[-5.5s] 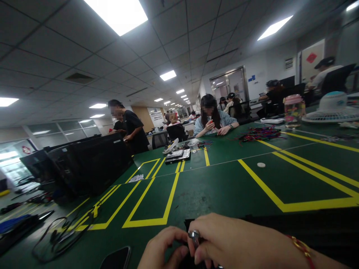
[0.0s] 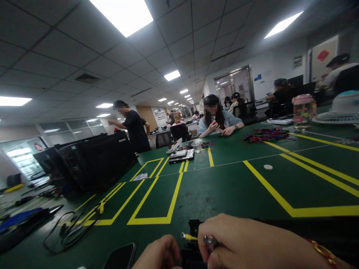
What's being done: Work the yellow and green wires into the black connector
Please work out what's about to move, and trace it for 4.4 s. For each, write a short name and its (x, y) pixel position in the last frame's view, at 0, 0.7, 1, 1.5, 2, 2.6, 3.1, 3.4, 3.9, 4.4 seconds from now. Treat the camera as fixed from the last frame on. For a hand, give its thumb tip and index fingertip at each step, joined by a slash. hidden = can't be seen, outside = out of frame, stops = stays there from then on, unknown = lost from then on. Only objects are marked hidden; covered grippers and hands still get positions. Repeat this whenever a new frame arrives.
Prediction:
small silver wrench: (210, 243) (209, 245) (208, 246) (205, 251) (195, 261) (210, 248) (208, 248) (208, 247) (202, 250) (196, 264)
right hand: (220, 264)/(212, 267) (212, 268)/(210, 264) outside/(211, 265) outside/(204, 266) outside/(194, 267) outside/(211, 267) outside/(212, 268) outside/(211, 266) outside/(210, 268) outside

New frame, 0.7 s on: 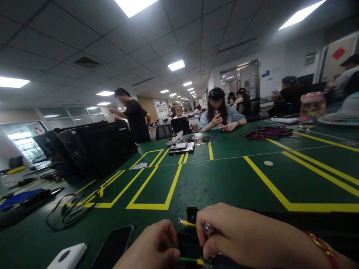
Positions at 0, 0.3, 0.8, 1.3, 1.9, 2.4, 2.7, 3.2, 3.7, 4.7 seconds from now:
small silver wrench: (207, 231) (206, 231) (202, 236) (192, 244) (207, 233) (206, 233) (206, 233) (199, 235) (193, 247) (207, 235)
right hand: (208, 251)/(207, 248) (207, 254)/(208, 249) (197, 261)/(201, 249) (195, 261)/(191, 249) (211, 257)/(208, 250) (212, 258)/(209, 251) (211, 256)/(208, 250) (210, 253)/(206, 252) (195, 263)/(195, 252) (214, 259)/(209, 255)

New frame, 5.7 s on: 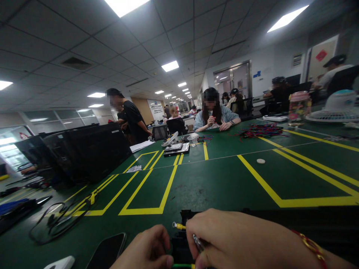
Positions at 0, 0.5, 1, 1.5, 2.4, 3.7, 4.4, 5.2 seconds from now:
small silver wrench: (199, 244) (191, 246) (203, 234) (199, 243) (188, 249) (201, 241) (197, 244) (186, 251)
right hand: outside/(202, 259) (198, 266)/(198, 258) (205, 258)/(201, 250) (196, 265)/(196, 261) (195, 266)/(194, 260) (210, 257)/(201, 258) (204, 268)/(201, 261) outside/(186, 267)

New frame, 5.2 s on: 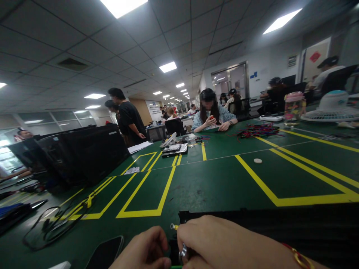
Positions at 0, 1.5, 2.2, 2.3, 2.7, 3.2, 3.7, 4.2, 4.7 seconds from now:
small silver wrench: (183, 253) (189, 247) (183, 248) (187, 226) (199, 244) (197, 247) (188, 248) (187, 236) (197, 244)
right hand: outside/(184, 268) (199, 268)/(195, 265) (190, 262)/(190, 257) (192, 248)/(190, 244) (208, 259)/(199, 261) (205, 265)/(197, 264) outside/(193, 264) (193, 254)/(190, 252) (206, 257)/(192, 262)

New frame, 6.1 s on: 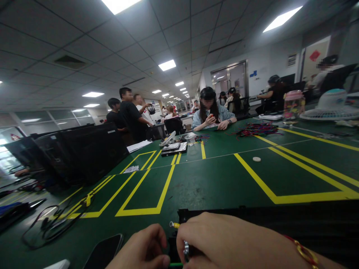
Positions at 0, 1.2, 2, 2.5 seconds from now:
small silver wrench: (186, 250) (197, 226) (198, 242) (194, 245)
right hand: (193, 268)/(193, 266) (202, 242)/(192, 239) (209, 254)/(195, 259) (198, 265)/(193, 261)

